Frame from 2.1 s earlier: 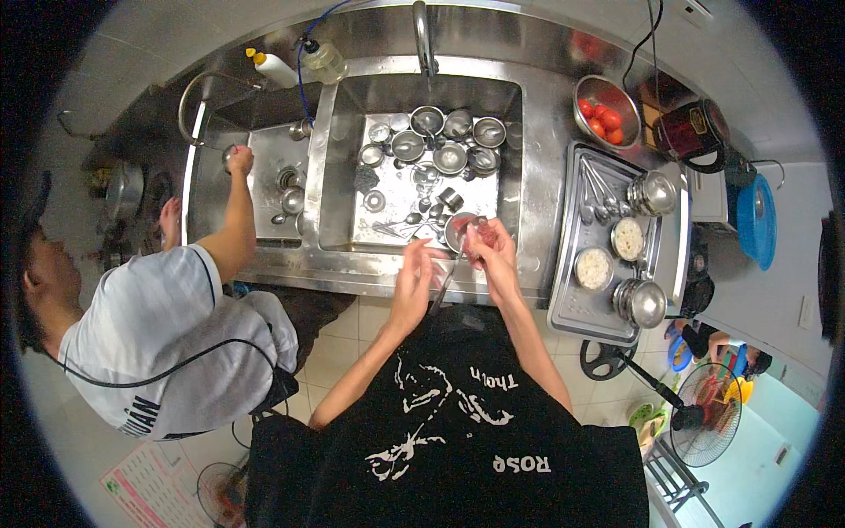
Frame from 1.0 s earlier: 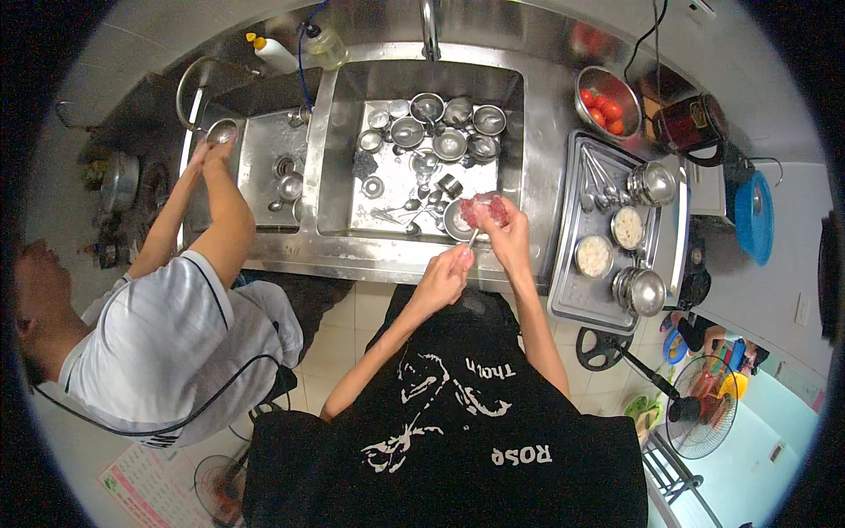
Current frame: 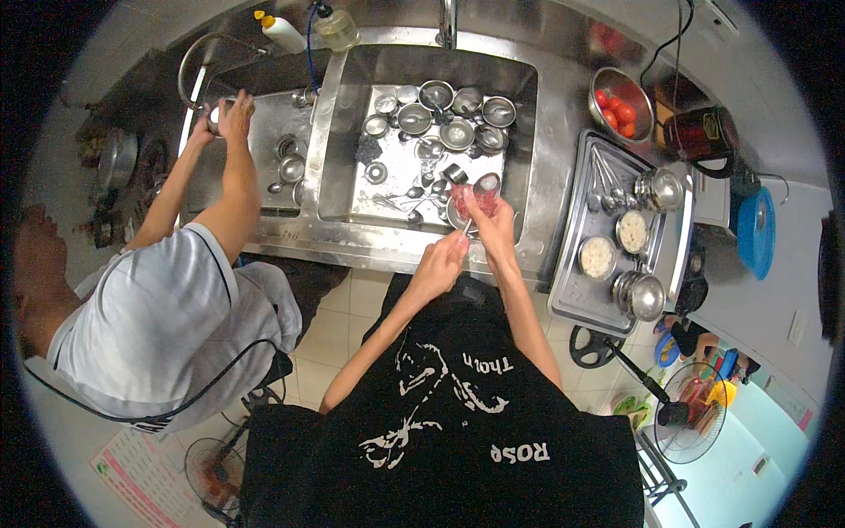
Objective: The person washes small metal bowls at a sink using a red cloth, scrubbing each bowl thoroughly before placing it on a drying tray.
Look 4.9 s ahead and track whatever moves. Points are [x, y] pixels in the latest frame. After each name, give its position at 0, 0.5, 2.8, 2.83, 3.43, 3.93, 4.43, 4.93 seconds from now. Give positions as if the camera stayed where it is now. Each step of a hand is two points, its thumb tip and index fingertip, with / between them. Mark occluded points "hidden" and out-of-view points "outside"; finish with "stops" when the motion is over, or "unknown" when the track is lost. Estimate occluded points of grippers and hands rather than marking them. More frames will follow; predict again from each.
red scrubbing cloth: [475, 202] [502, 192] [518, 235] [519, 236] [513, 232] [503, 236] [507, 245] [494, 209]
metal spoon: hidden hidden hidden hidden hidden hidden [409, 196] [442, 188]
left hand: [464, 236]/[462, 253] [465, 241]/[463, 250] [292, 214]/[292, 217] [291, 213]/[291, 217] [299, 205]/[291, 202] [420, 211]/[417, 207] [416, 206]/[413, 207] [437, 198]/[436, 202]
right hand: [467, 195]/[462, 197] [495, 185]/[495, 181] [520, 227]/[517, 217] [520, 228]/[517, 218] [532, 231]/[523, 219] [519, 235]/[510, 224] [511, 246]/[507, 235] [497, 212]/[495, 199]

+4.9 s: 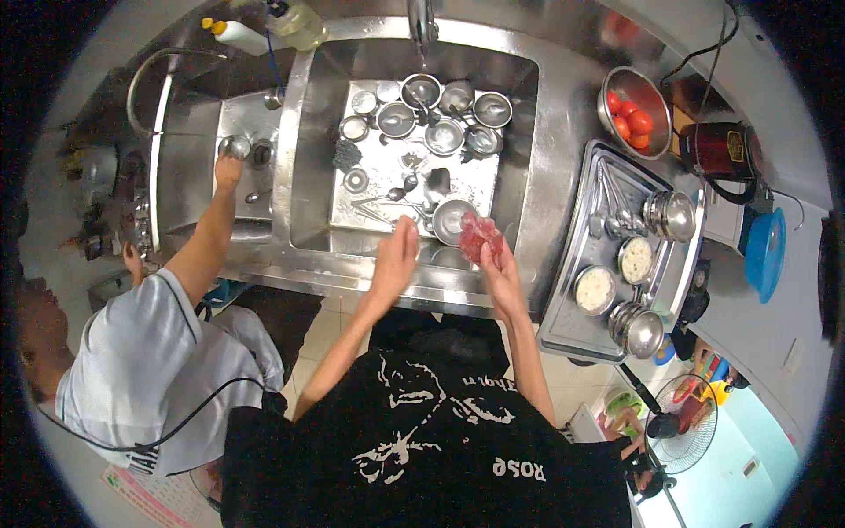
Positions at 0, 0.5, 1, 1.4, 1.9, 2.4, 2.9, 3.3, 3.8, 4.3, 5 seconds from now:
red scrubbing cloth: [479, 239] [460, 253] [465, 243] [476, 236] [456, 239] [495, 237] [452, 248] [503, 253] [449, 254] [507, 271] [501, 308]
metal spoon: [420, 215] [442, 272] [438, 266] [446, 260] [439, 272] [415, 247] [432, 266] [429, 241] [407, 272] [300, 257] [274, 205]
left hand: [413, 228]/[413, 230] [433, 292]/[433, 287] [419, 292]/[422, 287] [416, 291]/[415, 289] [423, 293]/[425, 291] [399, 291]/[402, 298] [411, 283]/[419, 286] [391, 265]/[396, 271] [374, 283]/[374, 284] [311, 263]/[322, 266] [278, 215]/[276, 217]
right hand: [482, 245]/[481, 226] [449, 256]/[450, 239] [450, 235]/[461, 228] [486, 244]/[476, 214] [448, 235]/[453, 221] [487, 226]/[492, 217] [447, 266]/[442, 256] [507, 238]/[510, 228] [453, 266]/[444, 246] [496, 260]/[500, 253] [507, 299]/[508, 291]

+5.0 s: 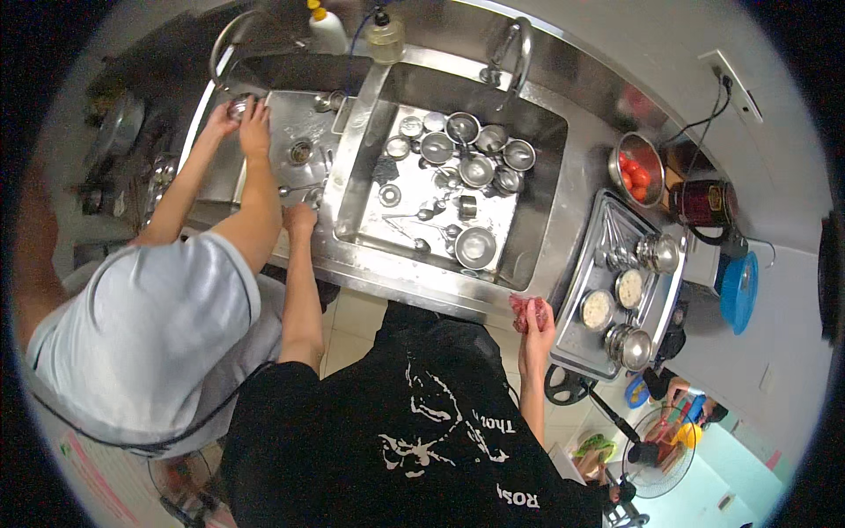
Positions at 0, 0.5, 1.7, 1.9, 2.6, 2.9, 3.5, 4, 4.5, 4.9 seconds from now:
red scrubbing cloth: [527, 313] [514, 308] [519, 267] [507, 256] [474, 252] [487, 247] [464, 246] [455, 241] [470, 274] [473, 268]
small steel bowl: [475, 170] [475, 170] [415, 172] [431, 207] [408, 237] [438, 233] [468, 243] [462, 246] [470, 262] [469, 257]
left hand: [313, 209]/[309, 211] [423, 192]/[421, 193] [402, 182]/[398, 169] [413, 208]/[402, 202] [390, 246]/[383, 238] [427, 228]/[414, 220] [436, 233]/[443, 223] [426, 232]/[453, 237] [439, 233]/[452, 225] [444, 227]/[448, 215]
right hand: [534, 305]/[533, 300] [528, 296]/[518, 294] [534, 271]/[528, 253] [521, 252]/[514, 238] [471, 252]/[476, 251] [494, 246]/[496, 239] [461, 250]/[457, 240] [454, 242]/[455, 231] [467, 277]/[472, 266] [473, 275]/[473, 260]

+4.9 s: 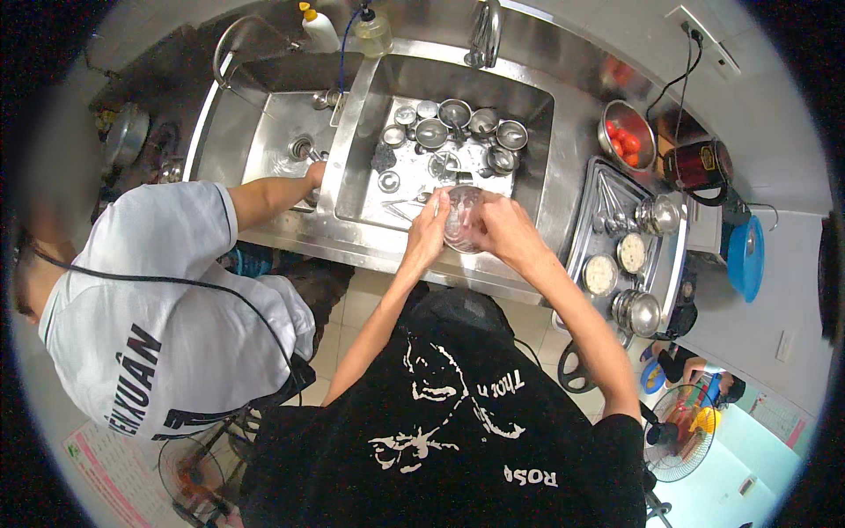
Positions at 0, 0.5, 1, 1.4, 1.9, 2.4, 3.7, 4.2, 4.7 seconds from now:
red scrubbing cloth: [469, 230] [486, 208] [465, 177] [472, 183] [462, 181] [499, 174] [459, 233] [473, 247] [491, 263]
small steel bowl: [463, 219] [459, 209] [459, 208] [457, 197] [443, 193] [464, 193] [449, 210] [312, 166] [321, 196]
left hand: [437, 191]/[442, 183] [441, 197]/[437, 185] [458, 210]/[468, 202] [456, 199]/[468, 198] [443, 196]/[422, 191] [460, 182]/[448, 164] [429, 203]/[419, 181] [305, 181]/[291, 182] [307, 193]/[302, 194]
right hand: [468, 236]/[468, 223] [493, 221]/[489, 196] [475, 187]/[466, 180] [478, 188]/[472, 174] [447, 199]/[465, 168] [477, 194]/[486, 166] [477, 221]/[461, 213] [489, 241]/[476, 228] [508, 259]/[497, 250]

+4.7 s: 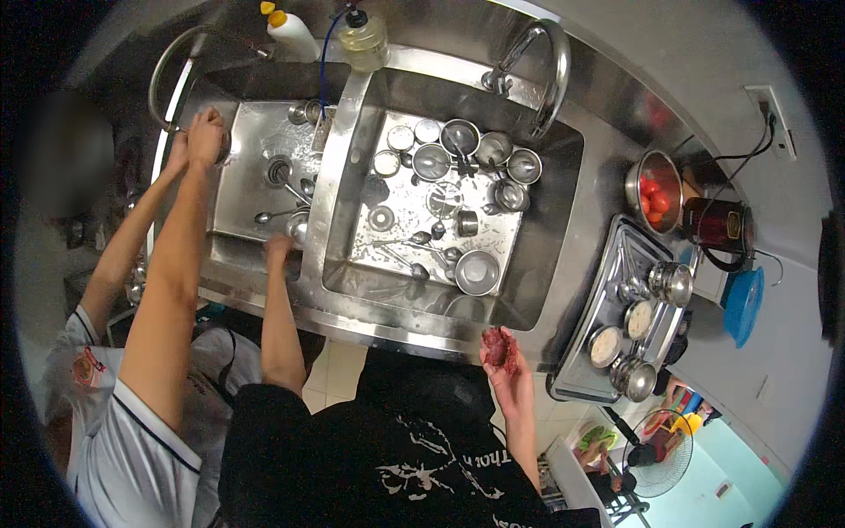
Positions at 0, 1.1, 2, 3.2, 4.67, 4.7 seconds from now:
red scrubbing cloth: [498, 348] [505, 352] [498, 324] [475, 363] [538, 358] [525, 355]
small steel bowl: [432, 161] [403, 182] [437, 248] [478, 331] [468, 315] [475, 318]
left hand: [282, 230]/[276, 230] [391, 195]/[387, 199] [414, 263]/[404, 257] [443, 332]/[456, 293] [461, 316]/[445, 283] [469, 320]/[453, 287]
right hand: [516, 348]/[504, 330] [522, 344]/[505, 337] [504, 334]/[511, 307] [475, 366]/[473, 346] [542, 360]/[548, 345] [538, 352]/[542, 336]

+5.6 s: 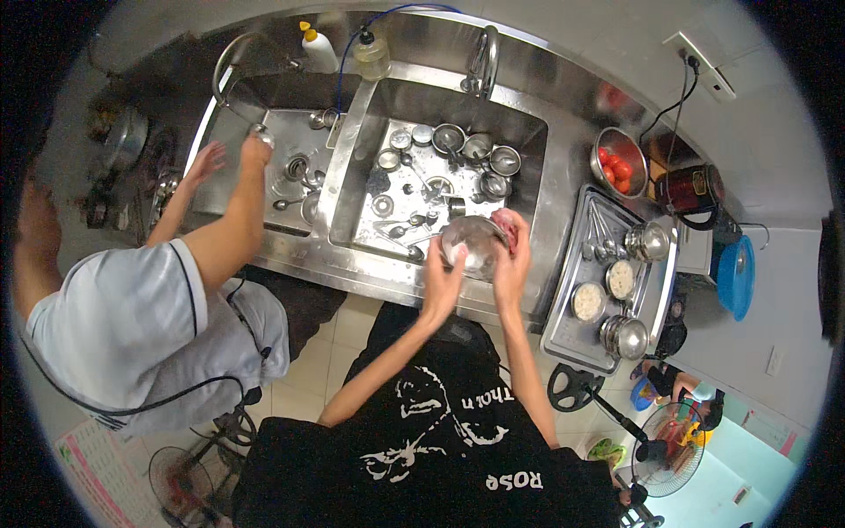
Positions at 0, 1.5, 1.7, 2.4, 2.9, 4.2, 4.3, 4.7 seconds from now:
red scrubbing cloth: [504, 227] [479, 279] [479, 287] [496, 283] [500, 299] [463, 247] [462, 257] [462, 221]
small steel bowl: [473, 247] [308, 210] [312, 212] hidden hidden hidden hidden hidden
small steel bowl: [494, 185] [494, 185] [494, 185] [494, 185] [483, 202] [472, 236] [468, 240] [462, 234]
left hand: [466, 245]/[451, 234] [306, 214]/[290, 209] [309, 224]/[300, 222] [486, 193]/[474, 201] [481, 195]/[482, 182] [445, 218]/[454, 210] [438, 218]/[450, 213] [431, 225]/[439, 210]
right hand: [494, 242]/[508, 212] [489, 273]/[486, 264] [488, 279]/[485, 271] [504, 279]/[497, 271] [510, 295]/[501, 286] [471, 251]/[460, 238] [467, 259]/[455, 246] [458, 230]/[463, 221]

